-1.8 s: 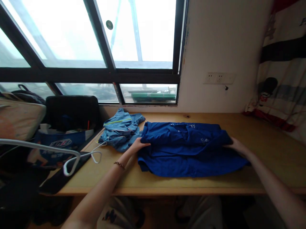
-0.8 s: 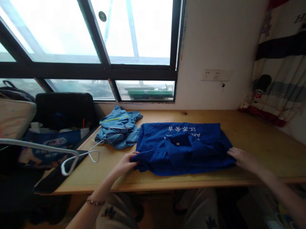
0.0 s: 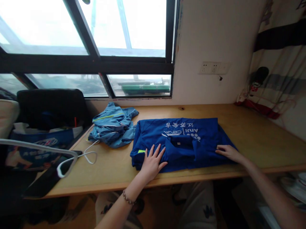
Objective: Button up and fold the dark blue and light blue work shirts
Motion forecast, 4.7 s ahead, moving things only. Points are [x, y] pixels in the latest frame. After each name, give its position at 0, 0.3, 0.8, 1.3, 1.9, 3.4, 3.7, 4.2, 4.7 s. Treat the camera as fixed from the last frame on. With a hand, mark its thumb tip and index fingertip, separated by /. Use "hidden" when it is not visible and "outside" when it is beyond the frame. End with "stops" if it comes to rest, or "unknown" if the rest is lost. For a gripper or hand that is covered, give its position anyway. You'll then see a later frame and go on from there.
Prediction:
dark blue work shirt with white logo: [181, 143] [181, 143] [182, 144] [184, 143] [177, 148] [182, 147] [194, 149] [200, 155] [206, 156]
left hand: [166, 162]/[166, 149] [158, 164]/[157, 150] [168, 150]/[163, 142] [180, 150]/[179, 140] [152, 157]/[149, 146] [169, 175]/[163, 160] [167, 153]/[164, 146] [192, 180]/[187, 161] [199, 177]/[189, 160]
right hand: [215, 151]/[219, 154] [220, 151]/[227, 153] [199, 144]/[200, 140] [194, 137]/[194, 136] [218, 151]/[218, 143] [206, 163]/[204, 152] [205, 167]/[207, 158] [206, 168]/[201, 161] [207, 167]/[207, 158]

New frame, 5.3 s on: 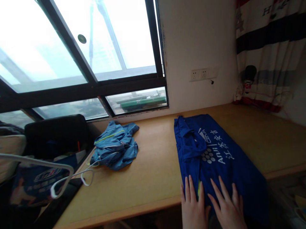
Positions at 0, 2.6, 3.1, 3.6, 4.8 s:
dark blue work shirt with white logo: [214, 162] hidden hidden [231, 139] [231, 139]
light blue work shirt with yellow stripe: [116, 145] [116, 145] [116, 146] [158, 173] [169, 181]
left hand: [207, 206]/[202, 182] [153, 169]/[151, 159] [134, 159]/[136, 159] [207, 220]/[211, 210] [147, 199]/[148, 206]

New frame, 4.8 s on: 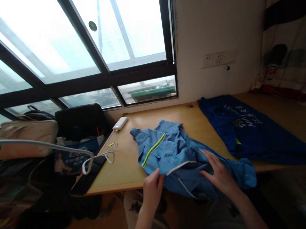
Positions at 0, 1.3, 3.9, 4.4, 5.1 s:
light blue work shirt with yellow stripe: [182, 160] [186, 155] [162, 148] [164, 150] [167, 150]
left hand: [162, 173]/[163, 178] [150, 158]/[141, 148] [156, 142]/[153, 135] [201, 182]/[202, 166] [148, 168]/[150, 166]
right hand: [202, 167]/[202, 152] [200, 134]/[199, 134] unknown

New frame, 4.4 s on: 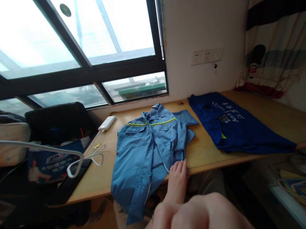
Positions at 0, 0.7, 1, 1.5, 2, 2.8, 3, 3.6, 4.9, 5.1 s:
light blue work shirt with yellow stripe: [151, 149] [151, 150] [157, 156] [162, 154] [165, 155] [164, 157] [166, 156] [164, 156] [166, 154] [166, 154]
left hand: [189, 177]/[190, 162] [130, 171]/[132, 169] [136, 162]/[149, 149] [157, 136]/[155, 131] [158, 141]/[156, 134] [155, 133]/[156, 132] [155, 132]/[155, 131] [155, 129]/[153, 129] [154, 126]/[154, 126] [155, 127]/[154, 126]

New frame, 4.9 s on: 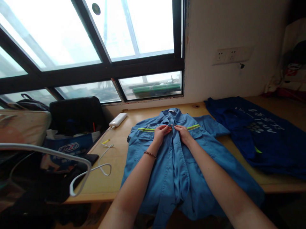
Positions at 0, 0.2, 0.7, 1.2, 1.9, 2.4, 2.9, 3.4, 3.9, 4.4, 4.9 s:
left hand: [169, 127]/[168, 127] [169, 127]/[168, 126] [169, 127]/[169, 127] [172, 128]/[170, 129] [167, 129]/[164, 127] [165, 129]/[163, 125] [166, 128]/[163, 126] [166, 127]/[164, 126] [168, 128]/[164, 125] [169, 127]/[166, 123] [169, 121]/[168, 117]
right hand: [174, 127]/[172, 125] [174, 127]/[172, 125] [174, 126]/[171, 126] [171, 131]/[172, 129] [170, 132]/[170, 127] [169, 132]/[171, 128] [168, 132]/[171, 128] [169, 132]/[169, 125] [170, 133]/[168, 124] [167, 136]/[169, 133] [170, 135]/[171, 135]

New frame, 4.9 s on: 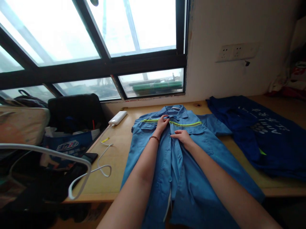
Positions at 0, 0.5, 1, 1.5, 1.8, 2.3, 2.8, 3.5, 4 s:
left hand: [170, 120]/[169, 116] [169, 137]/[171, 135] [173, 136]/[171, 137] [171, 134]/[170, 133] [171, 134]/[170, 134] [173, 133]/[171, 135] [170, 134]/[166, 132] [172, 134]/[168, 130] [173, 127]/[172, 123]
right hand: [172, 135]/[173, 134] [176, 132]/[175, 131] [176, 133]/[173, 133] [175, 133]/[173, 132] [175, 132]/[174, 132] [172, 135]/[173, 137] [171, 136]/[172, 132] [172, 135]/[170, 130] [175, 147]/[176, 143]

